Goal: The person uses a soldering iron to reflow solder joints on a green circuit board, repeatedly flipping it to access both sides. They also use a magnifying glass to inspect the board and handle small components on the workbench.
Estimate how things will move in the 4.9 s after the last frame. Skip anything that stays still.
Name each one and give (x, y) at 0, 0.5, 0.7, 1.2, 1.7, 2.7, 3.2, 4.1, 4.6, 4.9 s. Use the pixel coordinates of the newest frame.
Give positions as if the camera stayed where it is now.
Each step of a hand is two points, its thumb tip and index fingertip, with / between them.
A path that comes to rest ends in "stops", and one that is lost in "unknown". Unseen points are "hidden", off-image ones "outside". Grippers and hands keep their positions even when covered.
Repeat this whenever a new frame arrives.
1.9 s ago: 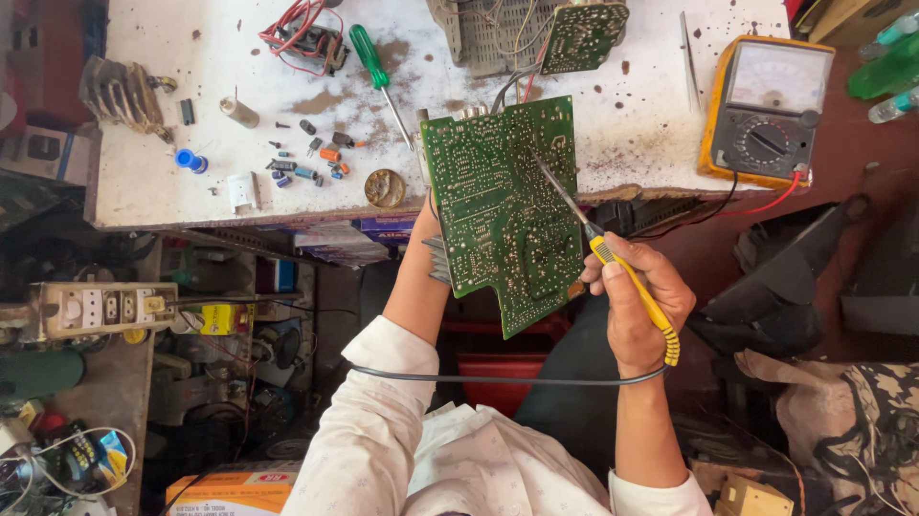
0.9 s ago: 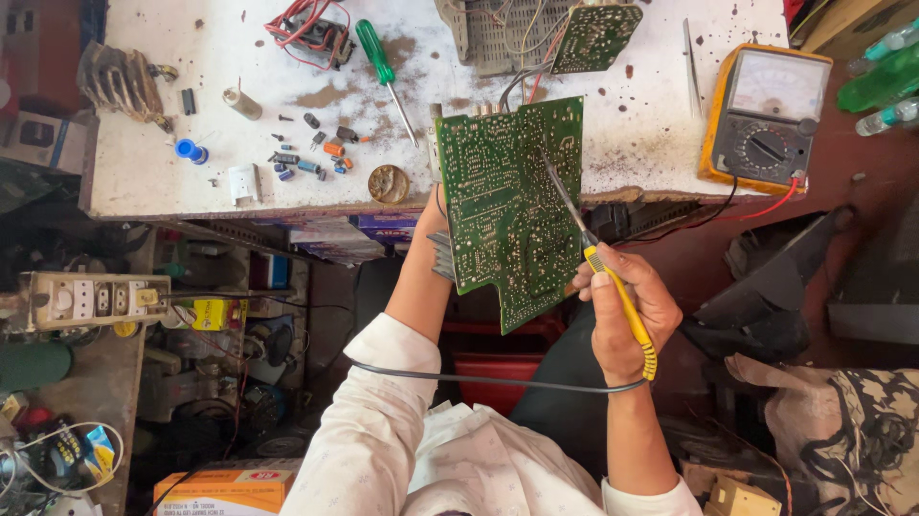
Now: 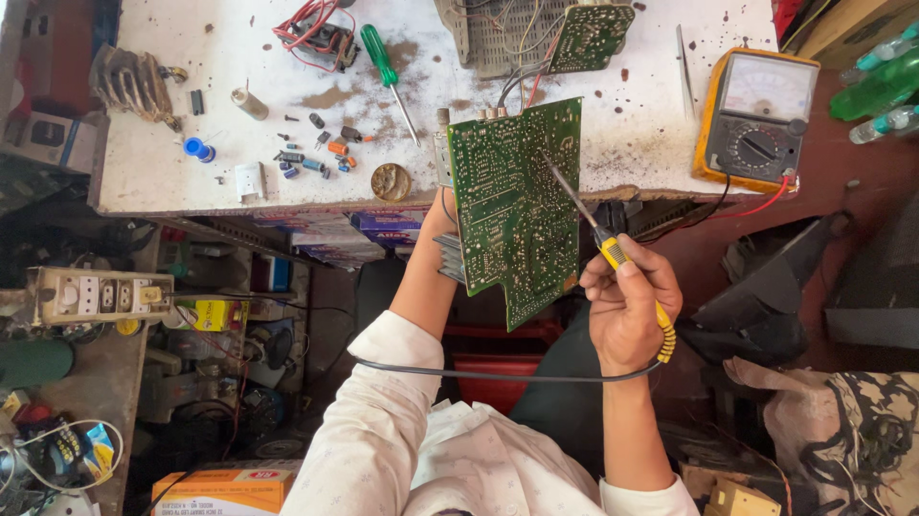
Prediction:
yellow soldering iron: (615, 255) (614, 256) (607, 255) (608, 258) (606, 258) (608, 257) (608, 258) (602, 257) (617, 254) (662, 253)
left hand: (505, 156)/(521, 127) (498, 176)/(516, 165) (493, 176)/(513, 178) (492, 172)/(518, 173) (481, 170)/(509, 172) (488, 167)/(512, 171) (494, 173)/(515, 175) (485, 166)/(513, 168) (483, 164)/(510, 168) (493, 171)/(513, 175)
right hand: (630, 266)/(625, 244) (632, 264)/(622, 242) (625, 262)/(615, 240) (628, 263)/(615, 244) (625, 264)/(613, 245) (626, 265)/(614, 245) (628, 267)/(615, 246) (621, 262)/(610, 245) (644, 263)/(627, 245) (680, 258)/(665, 239)

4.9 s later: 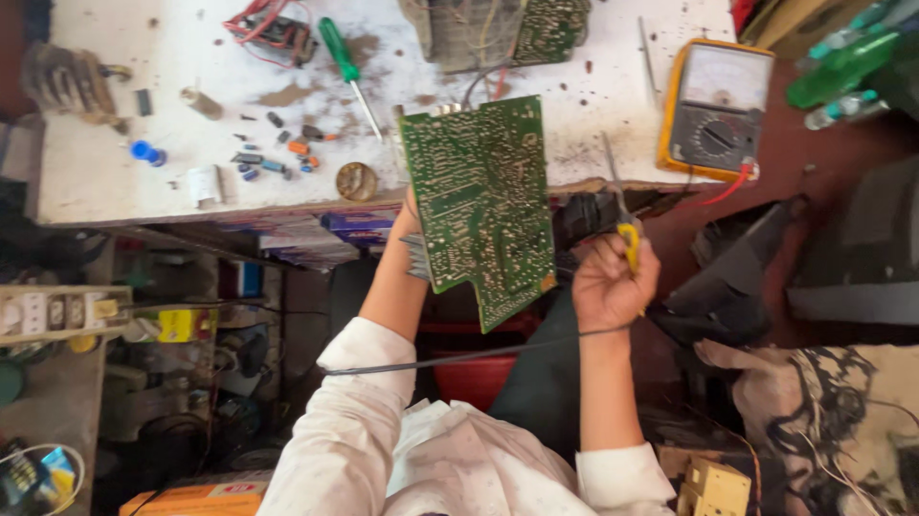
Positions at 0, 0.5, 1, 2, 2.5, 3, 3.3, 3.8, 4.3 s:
large green and brown circuit board: (481, 208) (479, 190) (555, 213) (501, 191) (499, 190) (512, 197) (511, 187) stops
yellow soldering iron: (627, 236) (533, 296) (635, 288) (591, 249) (586, 240) (595, 238) (595, 232) stops
small dark blue capacitor: hidden hidden hidden (342, 231) (307, 220) (272, 209) (268, 206) (261, 200) (269, 197)
left hand: (458, 163)/(478, 166) (458, 145)/(480, 154) (459, 168)/(466, 165) (377, 223)/(373, 211) (359, 226)/(353, 214) (294, 201)/(287, 195) (287, 199)/(279, 188) (293, 195)/(280, 183) (294, 194)/(282, 186)
right hand: (645, 241)/(630, 223) (492, 326)/(514, 306) (584, 289)/(606, 300) (576, 237)/(584, 248) (565, 235)/(574, 231) (567, 242)/(574, 230) (566, 227)/(575, 230) (573, 227)/(577, 231) (566, 221)/(573, 227)

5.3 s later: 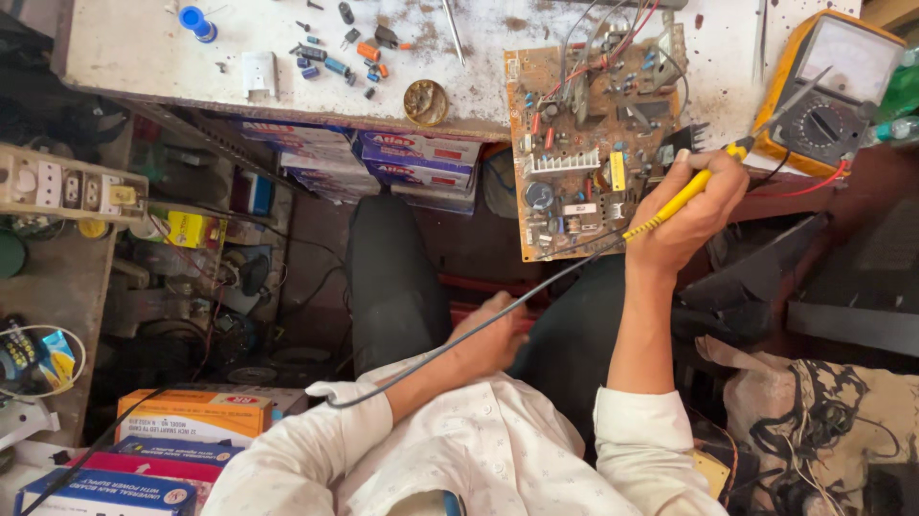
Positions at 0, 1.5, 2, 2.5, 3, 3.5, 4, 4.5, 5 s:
large green and brown circuit board: (595, 148) (604, 111) (601, 113) (610, 109) (611, 110) (614, 104) (602, 111) stops
yellow soldering iron: (721, 165) (697, 179) (688, 183) (685, 187) (686, 190) (683, 196) (679, 189) stops
left hand: (524, 339)/(525, 316) (520, 134)/(501, 88) (529, 125)/(524, 73) (528, 135)/(521, 100) (523, 93)/(503, 90) (519, 100)/(504, 93) (491, 126)/(484, 111) (433, 132)/(424, 113) (444, 100)/(436, 85)
right hand: (682, 158)/(693, 165) (658, 168)/(670, 177) (654, 171)/(663, 179) (651, 176)/(660, 185) (648, 177)/(657, 188) stops

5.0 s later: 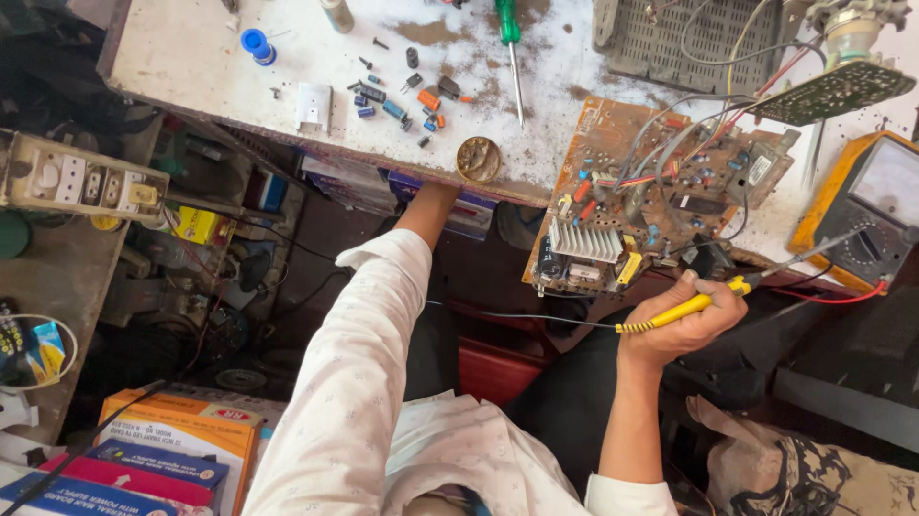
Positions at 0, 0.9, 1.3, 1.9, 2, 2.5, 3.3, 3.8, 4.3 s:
large green and brown circuit board: (653, 201) (638, 219) (629, 221) (638, 221) (637, 216) (638, 209) (645, 214) (650, 206) (651, 200)
yellow soldering iron: (725, 291) (716, 301) (714, 303) (714, 296) (718, 293) (718, 291) (717, 297) (702, 298) (703, 295)
black magnifying glass: hidden hidden hidden hidden hidden hidden (490, 277) (585, 239) (586, 246)
left hand: (482, 139)/(476, 122) (471, 130)/(464, 110) (477, 131)/(470, 108) (488, 138)/(482, 113) (488, 139)/(481, 114) (464, 163)/(457, 136) (491, 340)/(490, 302) (568, 299)/(561, 272) (570, 305)/(567, 270)
right hand: (689, 275)/(698, 285) (678, 284)/(692, 295) (675, 288)/(693, 298) (678, 282)/(692, 290) (681, 280)/(693, 288) (680, 279)/(691, 287) (682, 280)/(693, 289) (670, 278)/(678, 292) (671, 278)/(679, 291)

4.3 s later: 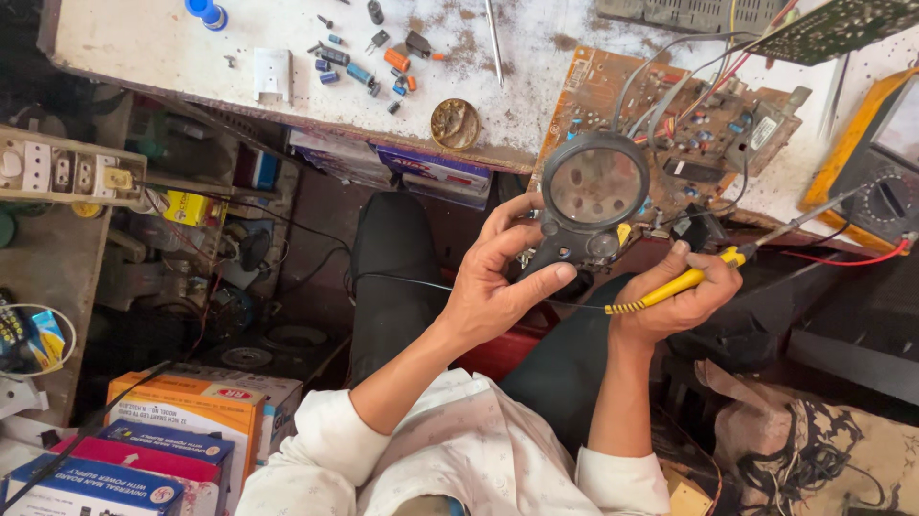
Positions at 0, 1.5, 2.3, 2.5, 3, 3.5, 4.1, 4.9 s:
black magnifying glass: (586, 212) (593, 222) (591, 223) (592, 223) (428, 93) outside outside outside
left hand: (567, 279)/(565, 239) (570, 286)/(567, 247) (570, 288)/(565, 248) (569, 287)/(565, 248) (451, 167)/(447, 158) outside (575, 133)/(590, 101) (531, 138)/(523, 112)

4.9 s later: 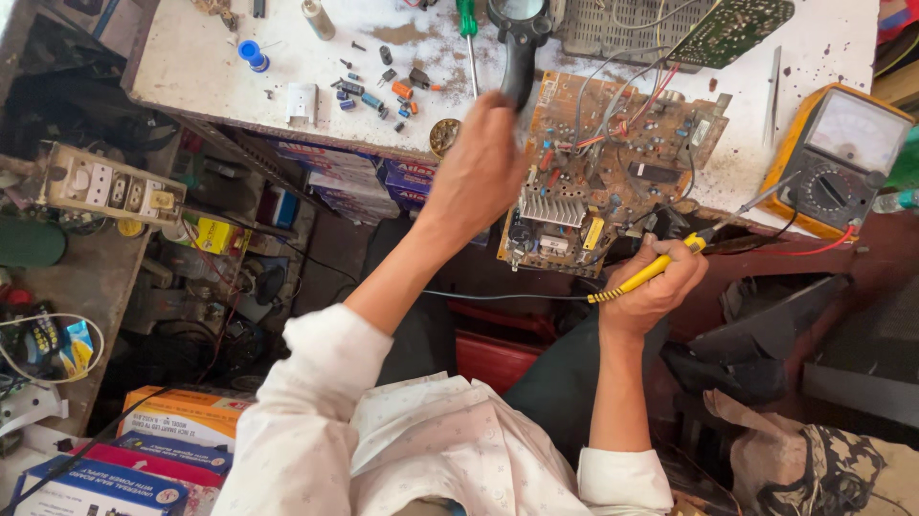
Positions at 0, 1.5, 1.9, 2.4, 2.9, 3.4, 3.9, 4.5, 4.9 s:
large green and brown circuit board: (612, 172) (613, 177) (611, 179) (642, 203) (656, 200) (636, 213) (595, 197) (591, 192) (575, 215)
yellow soldering iron: (682, 249) (685, 252) (682, 254) (714, 301) (638, 324) (497, 264) (581, 370) (790, 399) (755, 371)
left hand: (508, 149)/(501, 128) (453, 169)/(446, 169) (508, 198)/(499, 159) (562, 164)/(552, 144) (595, 207)/(605, 185) (615, 207)/(654, 222) (633, 201)/(681, 218) (628, 191)/(676, 215) (630, 192)/(680, 219)
right hand: (650, 238)/(661, 246) (651, 238)/(663, 246) (648, 237)/(660, 249) (675, 267)/(694, 296) (587, 315)/(607, 315) (496, 307)/(496, 303) (557, 455)/(571, 418) (836, 438)/(792, 394) (726, 382)/(740, 363)

